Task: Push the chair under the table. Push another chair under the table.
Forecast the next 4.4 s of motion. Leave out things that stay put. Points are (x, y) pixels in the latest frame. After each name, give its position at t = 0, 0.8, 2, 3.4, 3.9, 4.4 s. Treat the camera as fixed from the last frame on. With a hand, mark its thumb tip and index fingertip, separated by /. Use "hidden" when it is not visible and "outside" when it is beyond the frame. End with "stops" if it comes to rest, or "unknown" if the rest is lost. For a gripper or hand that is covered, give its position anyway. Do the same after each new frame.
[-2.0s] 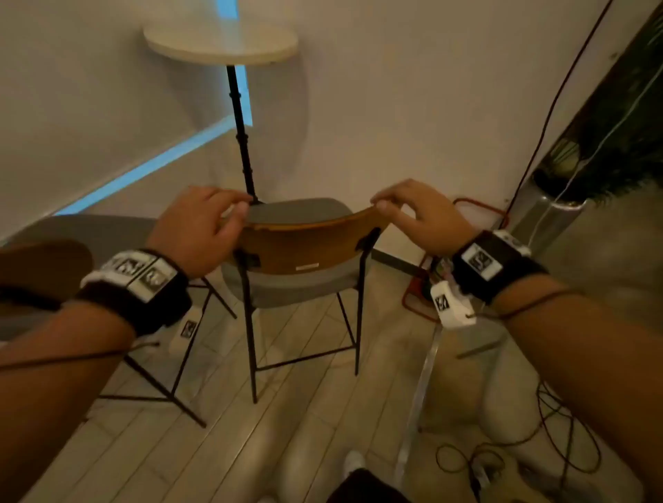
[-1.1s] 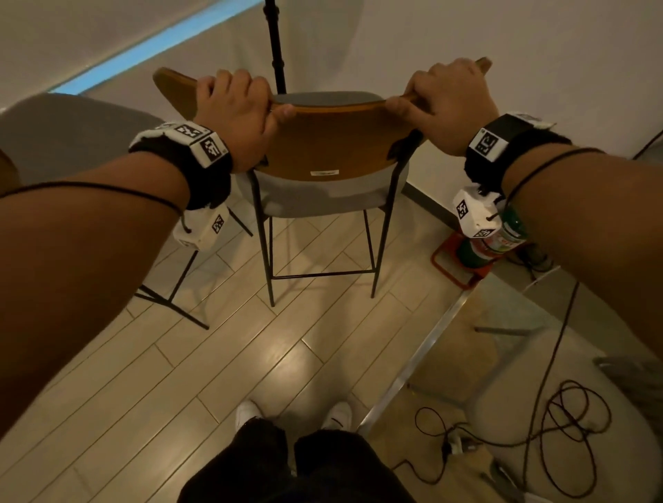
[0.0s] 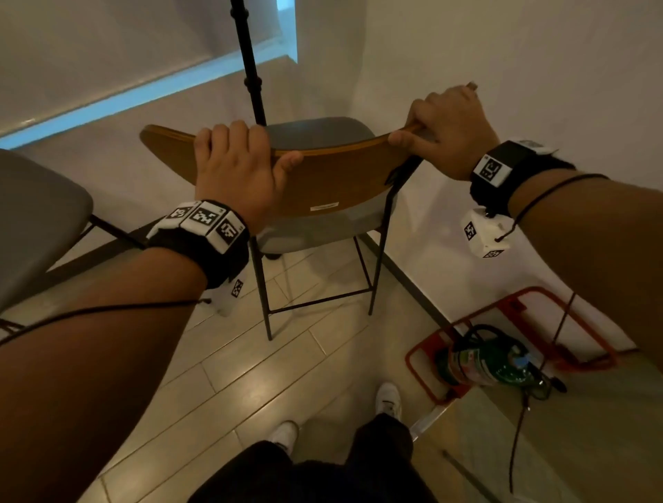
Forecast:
bar chair with wooden back and gray seat: (319, 202) (331, 170) (313, 162) stops
bar chair with wooden back and gray seat: (31, 223) (31, 223) (31, 223) (31, 223) (31, 223) outside
left hand: (292, 147)/(255, 151) (348, 99)/(312, 114) unknown
right hand: (391, 130)/(420, 129) (417, 77)/(437, 75) unknown

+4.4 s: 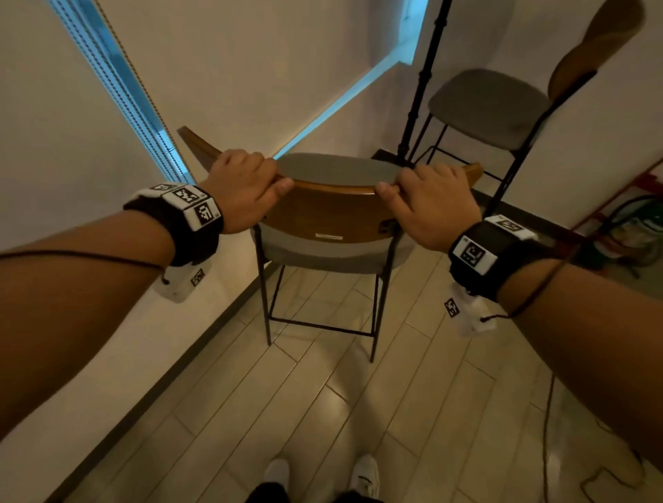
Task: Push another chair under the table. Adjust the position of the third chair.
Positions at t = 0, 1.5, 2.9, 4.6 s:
bar chair with wooden back and gray seat: (329, 228) (371, 158) (378, 153) (378, 153)
left hand: (288, 180)/(270, 186) (341, 66)/(326, 68) unknown
right hand: (383, 183)/(401, 198) (399, 76)/(417, 97) unknown

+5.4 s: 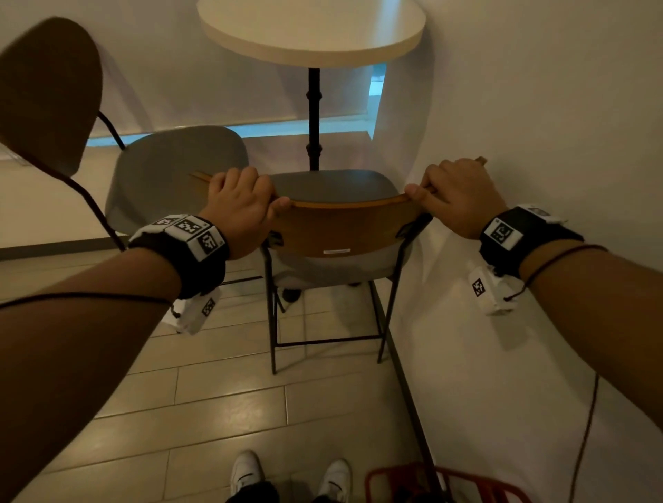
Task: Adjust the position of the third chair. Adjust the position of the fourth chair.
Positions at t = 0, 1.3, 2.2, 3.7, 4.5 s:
bar chair with wooden back and gray seat: (334, 241) (338, 243) (349, 244) stops

